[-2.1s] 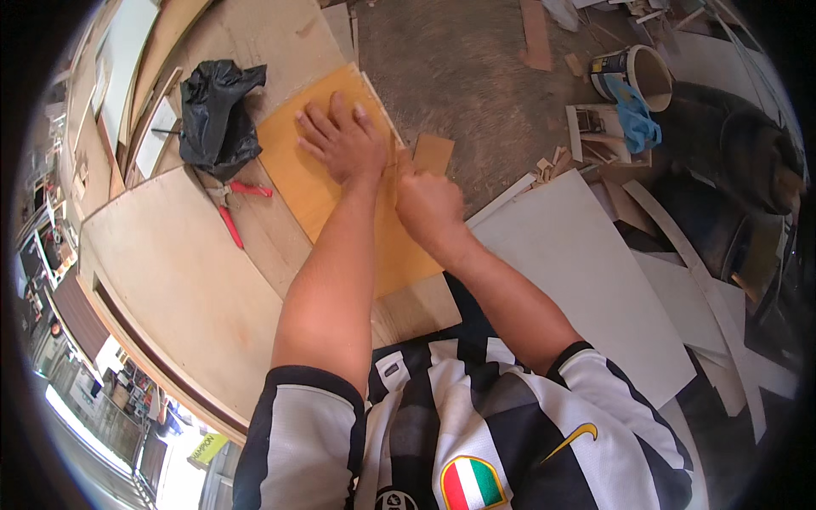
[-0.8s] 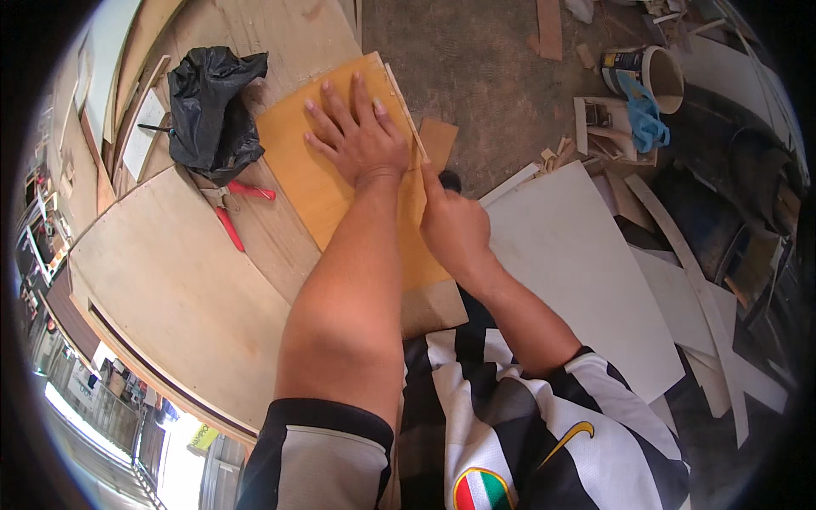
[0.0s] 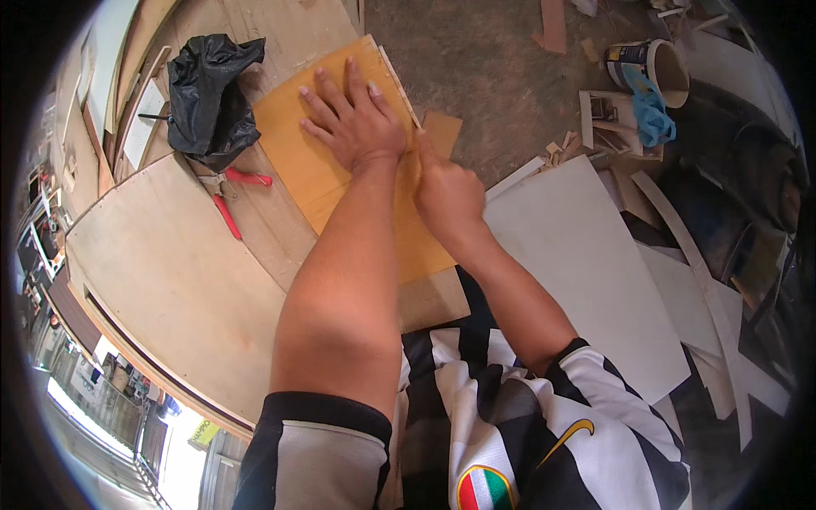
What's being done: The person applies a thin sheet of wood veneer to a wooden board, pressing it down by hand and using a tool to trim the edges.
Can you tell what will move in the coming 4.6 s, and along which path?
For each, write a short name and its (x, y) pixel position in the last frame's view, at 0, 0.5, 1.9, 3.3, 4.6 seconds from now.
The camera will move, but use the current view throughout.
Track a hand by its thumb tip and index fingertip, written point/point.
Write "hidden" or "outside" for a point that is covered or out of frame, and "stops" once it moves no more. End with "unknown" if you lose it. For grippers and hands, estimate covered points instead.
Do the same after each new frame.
yellow veneered board: (339, 178) hidden (341, 172) (384, 197) (384, 133)
small trimming knife: (416, 126) (413, 125) (416, 124) (444, 171) (460, 98)
right hand: (428, 180)/(422, 136) (426, 177)/(421, 129) (431, 178)/(426, 135) (450, 194)/(454, 175) (457, 103)/(452, 98)

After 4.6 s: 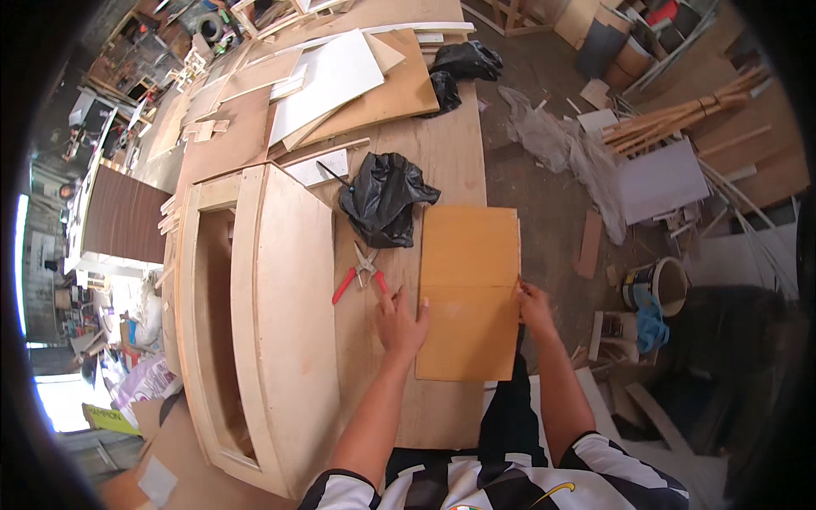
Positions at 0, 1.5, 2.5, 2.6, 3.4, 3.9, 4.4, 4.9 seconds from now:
yellow veneered board: (468, 291) (440, 121) (370, 80) (369, 81) (372, 78) (391, 77) (444, 100) (507, 149)
long plywood plank: (261, 74) (261, 74) (249, 79) (247, 79) (260, 59) (293, 54) (360, 102) (446, 188)
left hand: (423, 304)/(406, 291) (406, 147)/(398, 154) (274, 94)/(272, 115) (273, 94)/(272, 115) (280, 68)/(283, 73) (308, 98)/(303, 104) (408, 225)/(391, 214) (483, 359)/(469, 339)
right hand: (517, 288)/(513, 285) (485, 112)/(480, 111) (406, 67)/(401, 67) (405, 68)/(401, 67) (410, 70)/(404, 67) (431, 66)/(425, 64) (480, 96)/(476, 92) (549, 151)/(543, 142)

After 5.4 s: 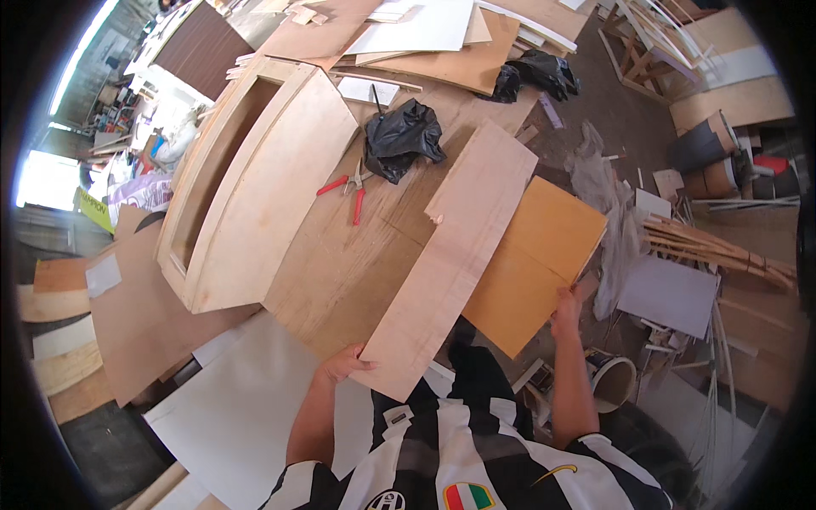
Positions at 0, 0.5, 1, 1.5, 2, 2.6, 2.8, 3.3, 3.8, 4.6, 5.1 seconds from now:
yellow veneered board: (535, 265) (504, 263) (430, 273) (399, 259) (407, 265) (408, 270) (405, 266) (397, 285) (395, 290) (381, 257) (381, 257)
long plywood plank: (453, 255) (417, 231) (451, 172) stops
left hand: (376, 367)/(383, 350) (343, 338)/(339, 335) (357, 285)/(350, 264) (359, 272)/(351, 255) (363, 267)/(358, 267) (432, 209)/(440, 177) (427, 205)/(433, 173) (426, 266)/(434, 238) (428, 262)/(437, 239) (430, 264)/(442, 244) unknown
right hand: (560, 286)/(563, 279) (536, 284)/(541, 275) (463, 303)/(472, 290) (429, 279)/(436, 268) (440, 285)/(446, 274) (437, 290)/(444, 279) (435, 286)/(442, 279) (429, 297)/(440, 291) (428, 294)/(445, 278) (421, 310)/(440, 292) (425, 311)/(444, 291)

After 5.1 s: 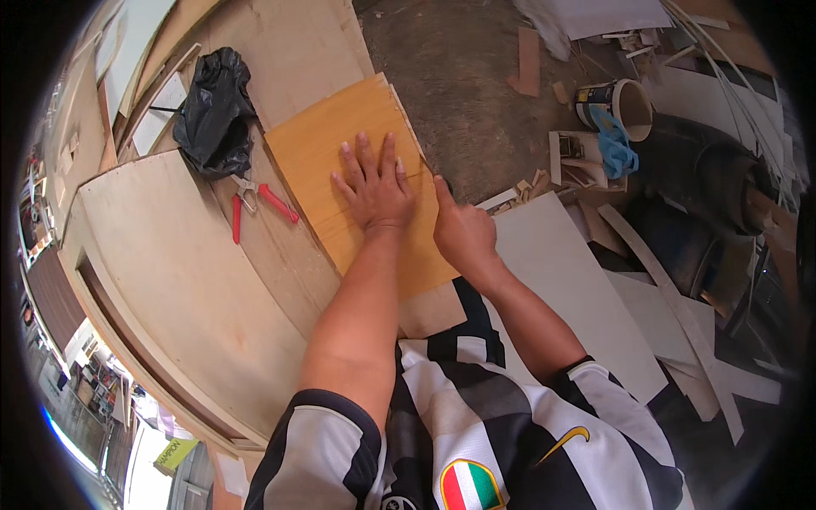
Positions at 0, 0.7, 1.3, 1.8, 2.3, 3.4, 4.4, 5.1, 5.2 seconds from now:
small trimming knife: (430, 171) (424, 159) (423, 155) (424, 154) (427, 162) (426, 163) (429, 174) (426, 161) (427, 171)
right hand: (446, 214)/(440, 177) (441, 200)/(433, 169) (437, 202)/(431, 165) (440, 200)/(430, 163) (438, 203)/(430, 165) (440, 205)/(431, 166) (446, 209)/(436, 174) stops

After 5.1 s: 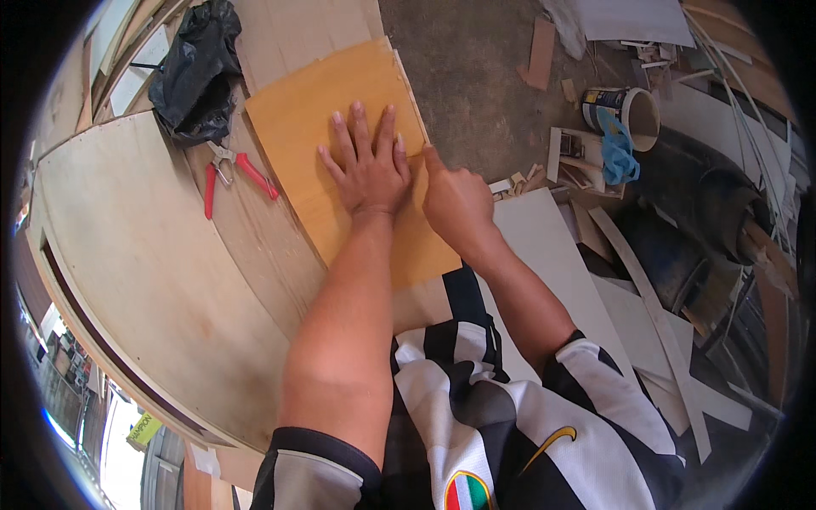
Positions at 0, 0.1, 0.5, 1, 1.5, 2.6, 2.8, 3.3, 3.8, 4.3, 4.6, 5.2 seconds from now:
yellow veneered board: hidden hidden (335, 193) (334, 194) (331, 194) (331, 194) (332, 194) (333, 193) (334, 192) (330, 180) stops
small trimming knife: (426, 144) (426, 156) (427, 144) (427, 151) (428, 160) (427, 155) (430, 168) (424, 151) (431, 152) (424, 144) (423, 145) (429, 160)
right hand: (442, 194)/(433, 154) (444, 200)/(435, 158) (440, 196)/(434, 156) (439, 200)/(431, 157) (441, 201)/(432, 159) (438, 202)/(432, 159) (442, 211)/(436, 169) (440, 202)/(433, 160) (438, 195)/(434, 163) (432, 187)/(432, 153) (430, 190)/(430, 154) (433, 199)/(434, 156)

